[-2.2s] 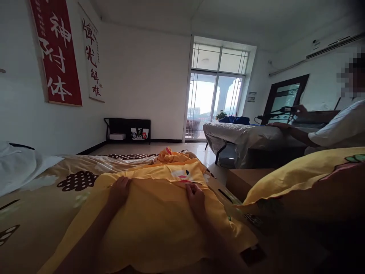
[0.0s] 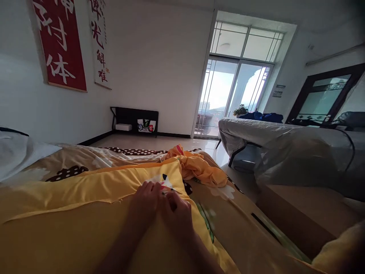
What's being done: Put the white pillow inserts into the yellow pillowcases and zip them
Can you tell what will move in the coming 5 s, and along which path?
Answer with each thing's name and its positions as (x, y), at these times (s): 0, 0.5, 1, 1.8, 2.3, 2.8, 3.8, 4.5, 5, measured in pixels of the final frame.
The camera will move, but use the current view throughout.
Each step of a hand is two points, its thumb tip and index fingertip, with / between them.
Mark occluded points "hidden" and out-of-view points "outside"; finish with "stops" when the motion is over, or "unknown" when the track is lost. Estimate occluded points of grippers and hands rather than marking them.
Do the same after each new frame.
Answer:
yellow pillow with carrot print: (103, 228) (107, 224) stops
left hand: (158, 192)/(160, 193) (157, 190)/(158, 195) (165, 207)/(162, 213) (170, 201)/(167, 215) (173, 206)/(169, 222) (169, 200)/(163, 219) (171, 204)/(166, 220) (168, 202)/(164, 218) (169, 201)/(165, 217)
right hand: (163, 196)/(164, 206) (172, 203)/(171, 211) (187, 209)/(187, 215) (192, 209)/(191, 215) (195, 210)/(194, 217) (202, 200)/(202, 210) (188, 207)/(188, 211) (189, 205)/(189, 211) (188, 202)/(191, 210)

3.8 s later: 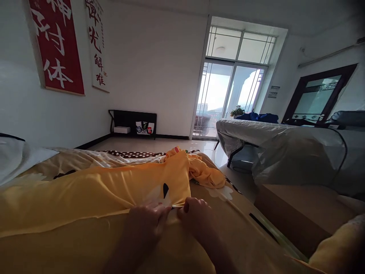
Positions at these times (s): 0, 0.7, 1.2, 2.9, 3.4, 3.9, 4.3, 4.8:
yellow pillow with carrot print: (106, 230) (106, 230) (104, 230) (105, 250) outside outside outside outside
right hand: (186, 209)/(185, 214) (187, 207)/(186, 214) (186, 204)/(188, 213) (184, 192)/(182, 197) (224, 184)/(221, 196) (234, 216)/(233, 214) (187, 155)/(189, 145) (186, 190)/(186, 183)

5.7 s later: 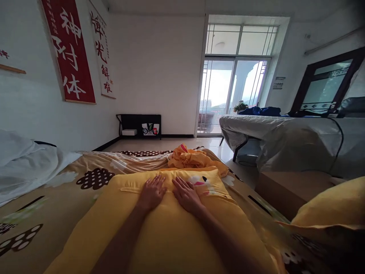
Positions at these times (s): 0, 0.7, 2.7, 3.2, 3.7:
left hand: (166, 184)/(165, 176) (150, 185)/(154, 179) unknown
right hand: (173, 189)/(171, 179) (184, 189)/(182, 180) unknown

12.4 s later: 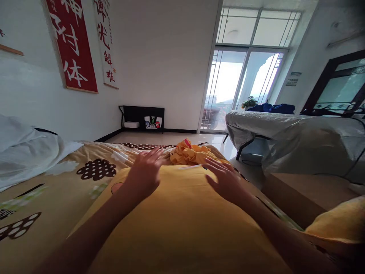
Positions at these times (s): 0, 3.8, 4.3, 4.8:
yellow pillow with carrot print: (177, 221) (167, 203) (168, 220) (166, 218)
left hand: (148, 176)/(161, 164) (88, 146)/(85, 143) unknown
right hand: (208, 174)/(202, 166) (235, 145)/(235, 147) (180, 172)/(183, 176) (207, 172)/(209, 173)

